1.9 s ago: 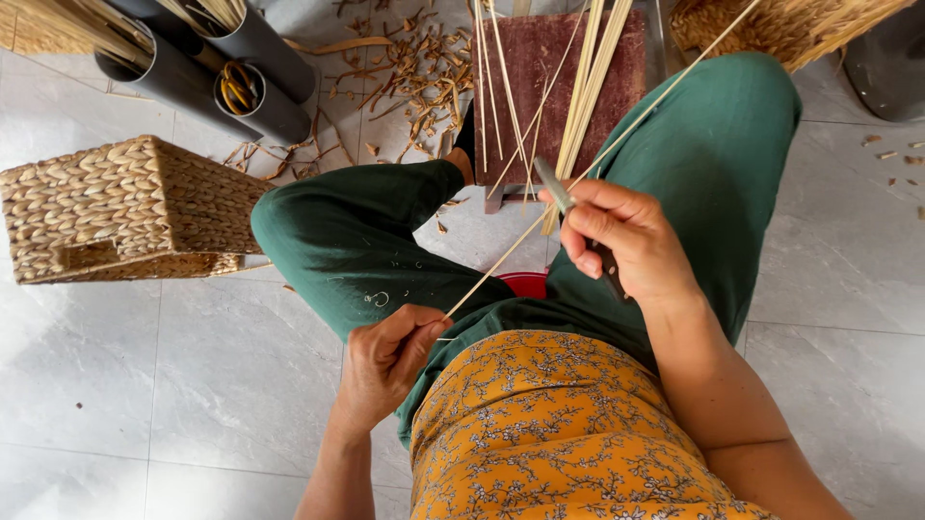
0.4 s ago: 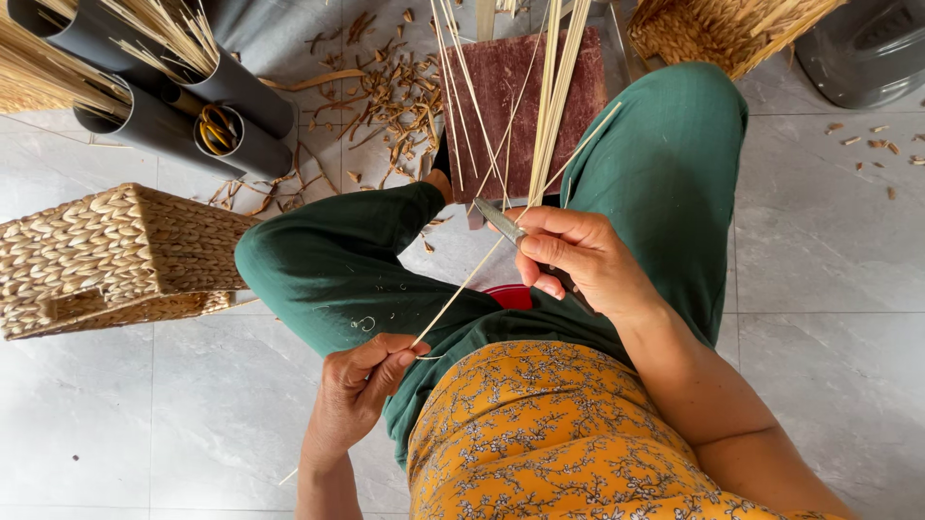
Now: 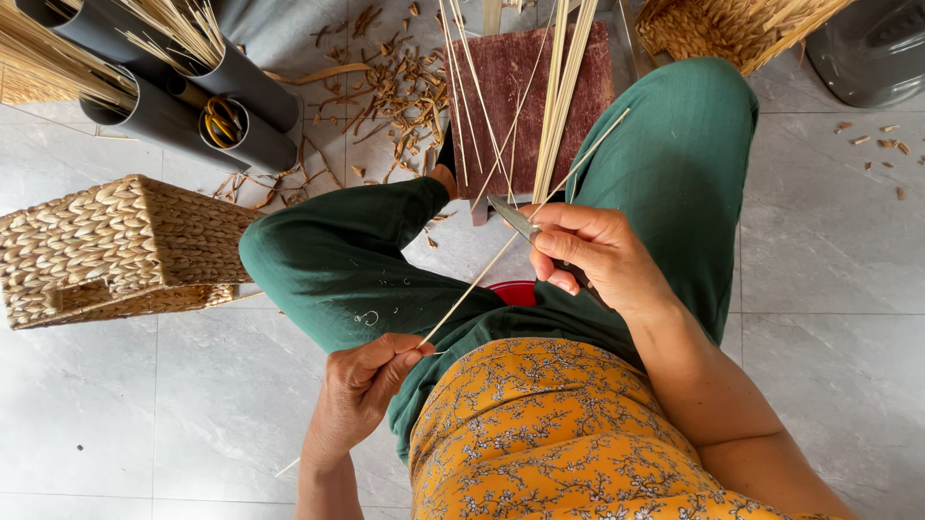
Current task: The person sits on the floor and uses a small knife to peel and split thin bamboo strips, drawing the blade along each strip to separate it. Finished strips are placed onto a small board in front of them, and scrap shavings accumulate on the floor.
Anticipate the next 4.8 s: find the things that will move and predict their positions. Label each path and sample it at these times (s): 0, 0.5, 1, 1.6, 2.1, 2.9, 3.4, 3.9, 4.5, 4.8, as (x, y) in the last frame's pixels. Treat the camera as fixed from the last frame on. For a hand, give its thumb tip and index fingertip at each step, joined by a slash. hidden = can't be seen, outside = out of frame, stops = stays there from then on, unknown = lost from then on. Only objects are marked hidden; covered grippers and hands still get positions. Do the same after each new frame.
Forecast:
small knife with dark handle: (546, 248) (570, 251) (524, 259) (632, 190) (550, 228) (506, 283) (505, 276) (632, 182) (496, 279) (497, 284)
long thin bamboo strip: (462, 296) (442, 304) (460, 288) (430, 305) (471, 251) (522, 230) (520, 235) (465, 266) (532, 210) (539, 210)
left hand: (418, 353)/(425, 351) (397, 362)/(408, 357) (452, 303)/(461, 290) (427, 310)/(440, 302) (437, 298)/(452, 286) (452, 315)/(463, 310) (437, 324)/(450, 320) (419, 324)/(431, 318) (454, 302)/(464, 293) (456, 308)/(464, 304)
right hand: (544, 234)/(524, 231) (570, 236)/(542, 198) (524, 265)/(513, 208) (622, 178)/(622, 125) (539, 215)/(516, 179) (506, 274)/(494, 286) (513, 267)/(488, 252) (625, 169)/(604, 130) (503, 279)/(479, 264) (497, 279)/(486, 293)

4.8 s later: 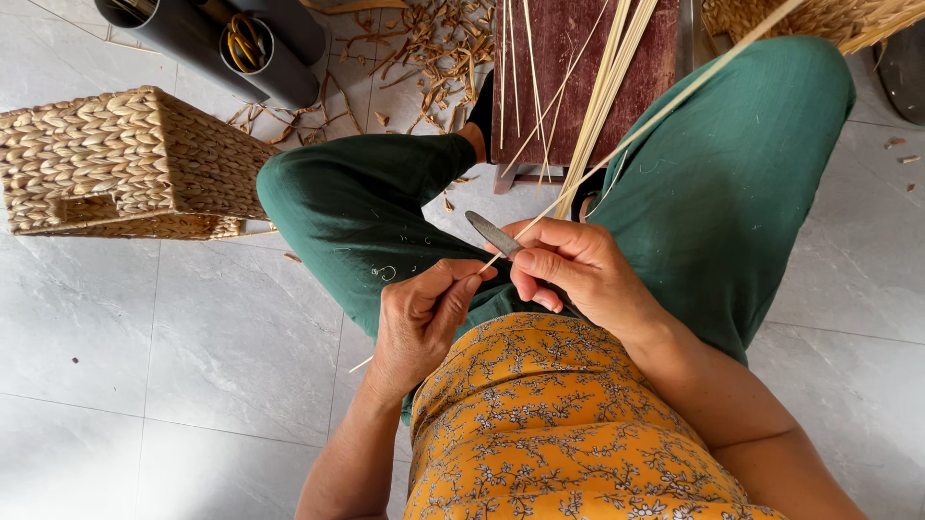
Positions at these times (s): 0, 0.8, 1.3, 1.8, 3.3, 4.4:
small knife with dark handle: (522, 257) (556, 197) outside (734, 32) (764, 21) hidden
long thin bamboo strip: (575, 185) (581, 140) (481, 68) outside outside outside
very thin bamboo sliver: (564, 84) (564, 84) (564, 84) (564, 84) outside outside
left hand: (477, 275)/(485, 272) (456, 271)/(468, 261) (470, 125)/(475, 115) outside (578, 77)/(574, 82) (602, 54)/(611, 52)
right hand: (523, 252)/(509, 265) (551, 193)/(524, 173) outside outside outside unknown

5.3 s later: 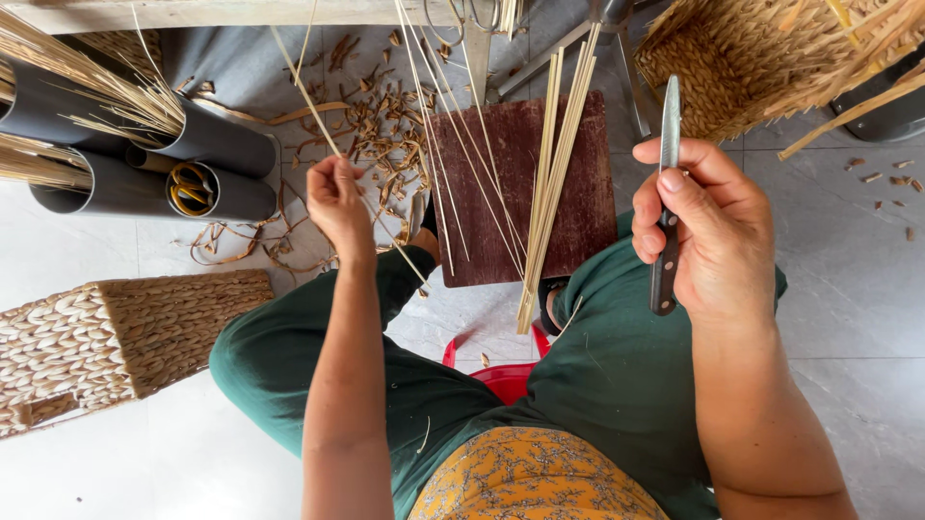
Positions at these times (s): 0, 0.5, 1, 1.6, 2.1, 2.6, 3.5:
long thin bamboo strip: (458, 142) (458, 142) (458, 142) (458, 142) (443, 132) stops
very thin bamboo sliver: (335, 152) (318, 120) (277, 105) stops
left hand: (338, 144)/(345, 147) (430, 135)/(430, 135) (467, 118)/(407, 94) (476, 126)/(411, 93) (463, 119)/(439, 97) (474, 140)/(459, 124) (476, 124)/(474, 105)

